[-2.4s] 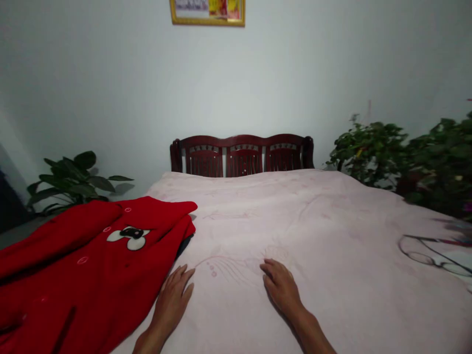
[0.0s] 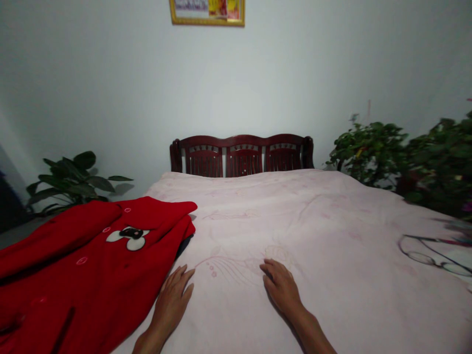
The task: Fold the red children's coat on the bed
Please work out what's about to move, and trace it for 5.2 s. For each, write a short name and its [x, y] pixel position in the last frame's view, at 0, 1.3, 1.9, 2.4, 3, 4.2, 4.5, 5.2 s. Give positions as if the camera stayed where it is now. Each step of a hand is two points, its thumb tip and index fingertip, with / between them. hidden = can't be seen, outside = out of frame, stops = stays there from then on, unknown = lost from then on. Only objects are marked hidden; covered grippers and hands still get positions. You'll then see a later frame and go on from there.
red children's coat: [88, 273] [88, 273] [88, 273] [88, 273] [88, 273] [88, 273] [88, 273] [67, 288]
left hand: [188, 283]/[193, 270] [187, 283]/[193, 271] [188, 283]/[193, 271] [188, 284]/[193, 271] [188, 284]/[193, 271] [99, 261]/[96, 248] [17, 288]/outside outside

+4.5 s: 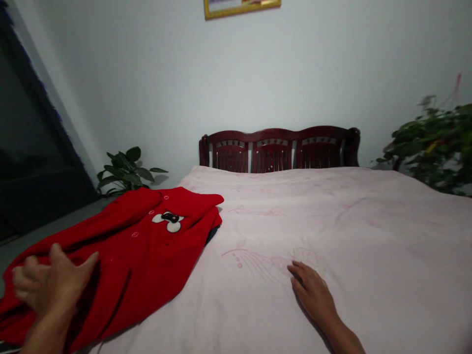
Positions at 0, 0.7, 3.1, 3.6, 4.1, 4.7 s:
red children's coat: [125, 254] [127, 253] [286, 243] [282, 258] stops
left hand: [98, 247]/[59, 243] [73, 229]/[62, 227] [247, 168]/[248, 157] [253, 249]/[251, 236] [249, 254]/[249, 239] [241, 268]/[241, 251]
right hand: [295, 277]/[289, 268] [295, 279]/[289, 269] [329, 185]/[327, 185] [325, 252]/[331, 238] [372, 247]/[369, 238] [330, 272]/[328, 256]

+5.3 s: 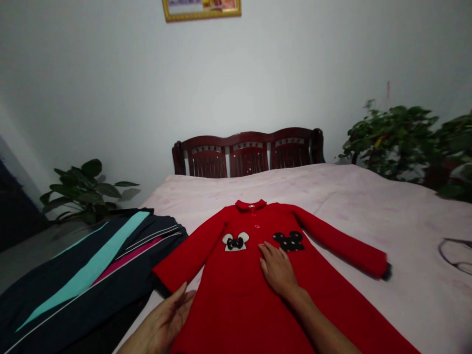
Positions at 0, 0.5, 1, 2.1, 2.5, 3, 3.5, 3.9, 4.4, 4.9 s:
red children's coat: [252, 275] [255, 270] [254, 266] [262, 270] [259, 268] [263, 276] stops
left hand: [189, 280]/[194, 282] [174, 224]/[177, 221] [250, 219]/[249, 211] [242, 276]/[245, 257] [244, 275]/[245, 255] [245, 273]/[244, 255] [235, 299]/[233, 274] [208, 310]/[211, 288] [177, 310]/[185, 297] [178, 310]/[186, 297]
right hand: [263, 257]/[259, 244] [265, 258]/[260, 246] [265, 258]/[258, 246] [330, 193]/[333, 190] [261, 225]/[261, 213] [265, 251]/[269, 238] [279, 282]/[281, 263] [288, 296]/[289, 273] [293, 297]/[291, 277] [295, 296]/[292, 277]

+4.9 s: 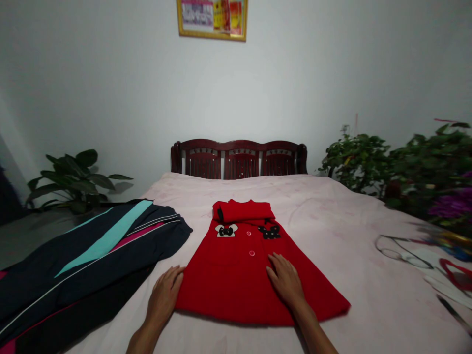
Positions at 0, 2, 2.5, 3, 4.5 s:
red children's coat: [247, 260] [248, 260] [246, 260] [247, 258] [242, 248]
left hand: [180, 274]/[185, 268] [194, 273]/[197, 263] [207, 278]/[229, 266] [226, 262]/[235, 253] [223, 218]/[217, 222]
right hand: [270, 267]/[270, 256] [328, 265]/[316, 271] [285, 276]/[272, 261] [280, 272]/[270, 261] [268, 221]/[272, 221]

